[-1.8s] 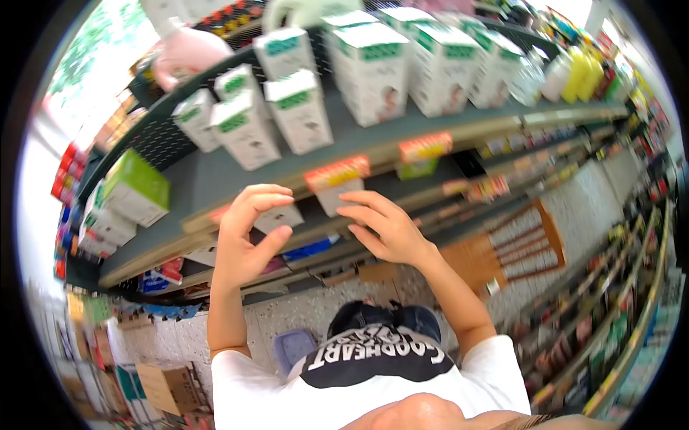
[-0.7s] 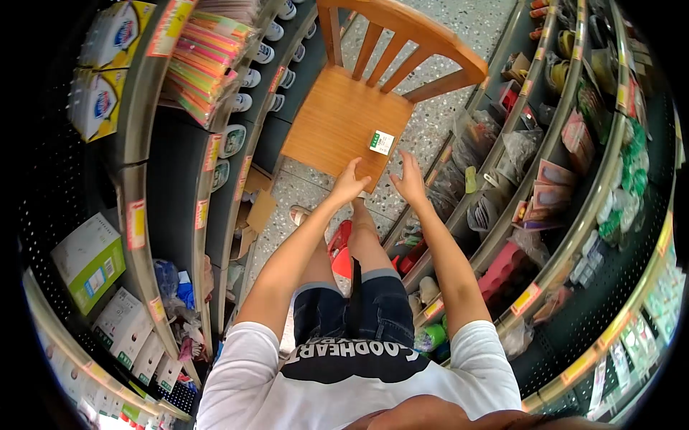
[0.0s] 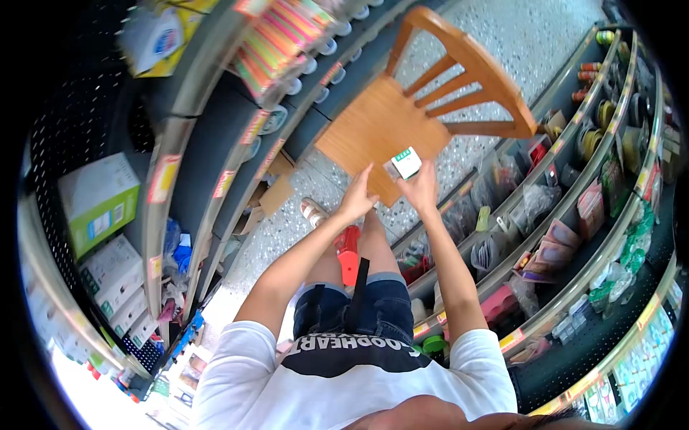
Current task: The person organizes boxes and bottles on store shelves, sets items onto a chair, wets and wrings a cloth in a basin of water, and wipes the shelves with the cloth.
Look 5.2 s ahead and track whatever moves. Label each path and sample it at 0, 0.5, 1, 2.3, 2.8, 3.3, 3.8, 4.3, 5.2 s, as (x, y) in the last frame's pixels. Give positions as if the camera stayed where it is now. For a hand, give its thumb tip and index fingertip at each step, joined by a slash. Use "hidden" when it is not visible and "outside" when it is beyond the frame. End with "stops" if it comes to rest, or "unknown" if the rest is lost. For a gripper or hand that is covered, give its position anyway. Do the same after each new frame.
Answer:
small white and green light bulb box: (404, 164) (219, 278) (151, 386) (91, 355) stops
white and green 30W light bulb box: (145, 329) (145, 329) (145, 329) (145, 329) (145, 329) (145, 329) (148, 333) (147, 344) (200, 347)
left hand: (380, 197)/(371, 162) (247, 288)/(200, 280) (168, 393)/(151, 389) (103, 362)/(88, 349) (144, 370)/(142, 370) (154, 352)/(148, 351) (149, 342)/(137, 332) (159, 348)/(142, 342) (202, 355)/(177, 343)
right hand: (402, 177)/(419, 164) (224, 312)/(214, 282) (176, 389)/(143, 368) (142, 355)/(125, 344) (154, 353)/(141, 343) (150, 345)/(137, 337) (146, 338)/(138, 328) (155, 352)/(129, 343) (213, 369)/(193, 352)

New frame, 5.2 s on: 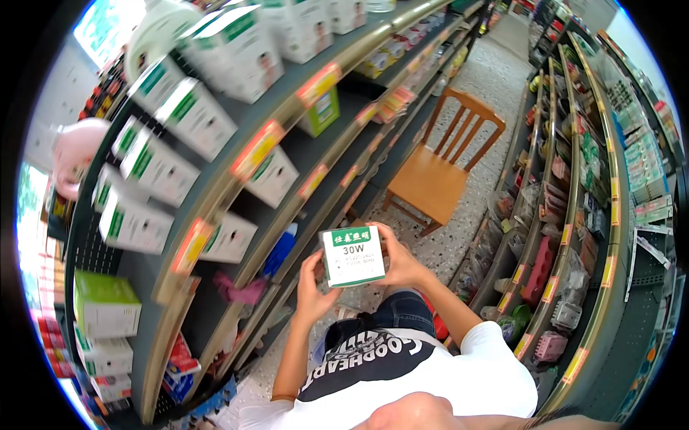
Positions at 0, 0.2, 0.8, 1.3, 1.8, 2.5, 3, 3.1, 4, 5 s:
white and green 30W light bulb box: (353, 255) (408, 207) (426, 161) (434, 193) stops
left hand: (342, 283)/(320, 252) (399, 228)/(384, 202) (418, 169)/(414, 152) (405, 172)/(400, 161) (398, 190)/(392, 182) (404, 215)/(397, 207) (391, 228)/(386, 216) (385, 236)/(380, 224) (300, 309)/(289, 284) (186, 298)/(184, 294)
right hand: (368, 282)/(370, 223) (415, 232)/(427, 189) (427, 173)/(439, 157) (437, 186)/(450, 175) (450, 210)/(453, 218) (458, 231)/(459, 237) (443, 231)/(455, 226) (432, 234)/(444, 227) (290, 283)/(283, 271) (191, 282)/(185, 270)

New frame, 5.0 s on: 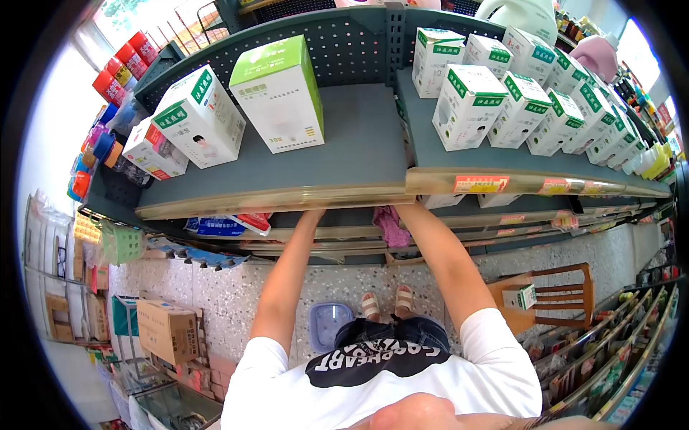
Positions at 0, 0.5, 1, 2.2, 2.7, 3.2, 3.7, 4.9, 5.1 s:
small orange box: hidden (357, 219) (497, 290) (527, 315) stops
left hand: (334, 179)/(333, 174) (340, 238)/(337, 217) (465, 293)/(477, 276) (495, 305)/(500, 296) (485, 287)/(489, 277) (484, 261)/(481, 248) (471, 246)/(466, 233) (494, 232)/(487, 222) (479, 218)/(473, 212)
right hand: (361, 176)/(366, 163) (363, 233)/(371, 200) (484, 301)/(505, 283) (518, 321)/(527, 320) (519, 318)/(530, 318) (492, 301)/(500, 296) (481, 271)/(487, 265) (517, 229)/(520, 223) (517, 225)/(521, 222)

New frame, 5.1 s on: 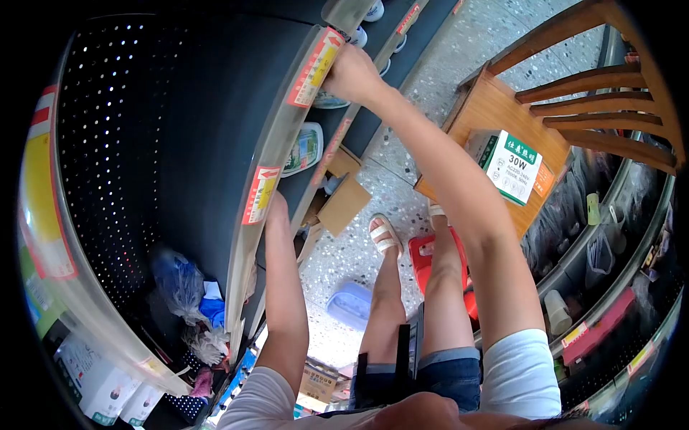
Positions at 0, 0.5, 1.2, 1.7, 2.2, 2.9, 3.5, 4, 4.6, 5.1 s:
white spray bottle with yellow nozzle: (301, 149) (305, 206) (554, 247) (593, 149) (569, 134) (561, 128) stops
white spray bottle with yellow nozzle: (331, 97) (350, 139) (589, 276) (609, 194) (592, 167) (586, 164) stops
white spray bottle with red nozzle: hidden hidden hidden (261, 185) (261, 185) (261, 185) hidden hidden (270, 205) (294, 246)
white spray bottle with red nozzle: hidden hidden (303, 78) (303, 78) (303, 78) (303, 78) (303, 78) (312, 85) (302, 119) (343, 185)
left hand: (253, 170)/(244, 166) (261, 220)/(264, 214) (567, 271)/(565, 240) (604, 171)/(606, 149) (578, 149)/(581, 131) (468, 133)/(463, 107) (244, 202)/(237, 204) (234, 198)/(233, 196) (242, 212)/(246, 206) (283, 250)/(286, 240)
right hand: (311, 81)/(313, 63) (348, 160)/(367, 131) (587, 290)/(604, 285) (607, 205)/(621, 201) (590, 175)/(603, 170) (573, 211)/(593, 211) (313, 116)/(314, 88) (282, 64)/(283, 37) (259, 89)/(259, 67) (352, 214)/(366, 188)

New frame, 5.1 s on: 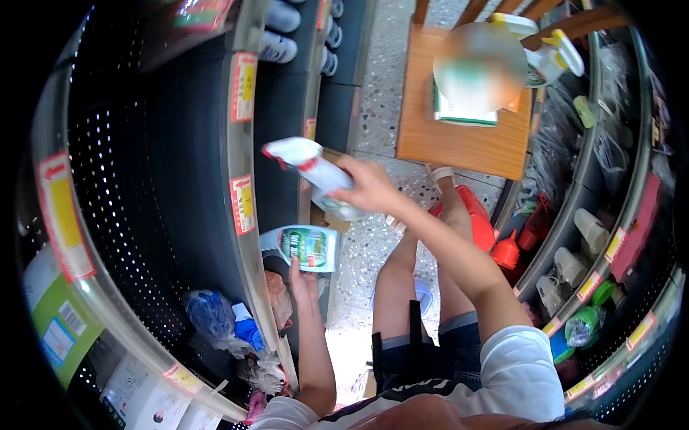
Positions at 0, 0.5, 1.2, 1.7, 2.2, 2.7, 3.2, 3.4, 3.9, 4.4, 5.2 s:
white and green 30W light bulb box: (465, 99) (465, 99) (465, 99) (465, 99) (465, 99) (465, 99) (465, 99) (465, 99) (465, 99) (465, 99) (520, 157)
white spray bottle with red nozzle: (301, 248) (464, 181) (403, 8) (429, 15) (442, 28) (447, 27) stops
white spray bottle with red nozzle: (318, 175) (546, 174) (550, 97) (543, 93) (546, 87) stops
white spray bottle with yellow nozzle: hidden (242, 97) (242, 97) (242, 97) hidden hidden hidden hidden (283, 130) (353, 141) (442, 79)
left hand: (294, 257)/(296, 248) (452, 214)/(443, 196) (410, 55)/(390, 32) (430, 43)/(417, 29) (441, 48)/(429, 32) (267, 101)/(253, 107) (228, 116)/(226, 117) (229, 116)/(228, 116) (262, 145)/(267, 142) (353, 153)/(345, 154) (431, 120)/(414, 102)
right hand: (332, 196)/(337, 169) (540, 191)/(554, 182) (546, 110)/(556, 102) (540, 113)/(551, 95) (518, 150)/(533, 133) (389, 162)/(387, 149) (385, 169)/(382, 160) (400, 173)/(395, 166) (417, 184)/(411, 176) (488, 132)/(489, 84) (533, 184)/(532, 139)

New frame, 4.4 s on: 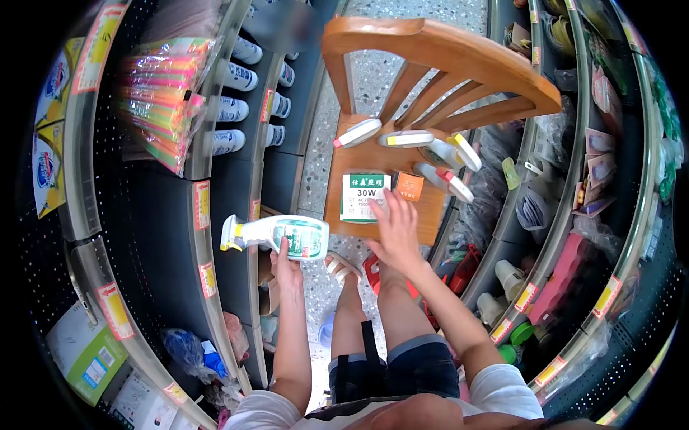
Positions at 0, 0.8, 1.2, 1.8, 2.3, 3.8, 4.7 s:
white and green 30W light bulb box: (365, 197) (415, 241) (434, 225) (434, 215) (426, 216) (387, 277) (387, 277)
white spray bottle with yellow nozzle: (280, 236) (339, 197) (379, 168) (381, 171) (354, 169) (323, 261) (323, 261)
crumpled blue plastic bag: (184, 350) (184, 350) (184, 350) (184, 350) (184, 350) hidden (224, 390)
left hand: (283, 239)/(279, 236) (340, 217)/(328, 200) (371, 185)/(359, 172) (373, 180)/(370, 164) (359, 183)/(348, 163) (199, 355)/(195, 354) (219, 392)/(215, 389)
right hand: (374, 236)/(374, 203) (422, 264)/(419, 233) (438, 249)/(444, 213) (439, 241)/(445, 204) (417, 254)/(429, 233) (291, 364)/(277, 359) (261, 369)/(250, 366)

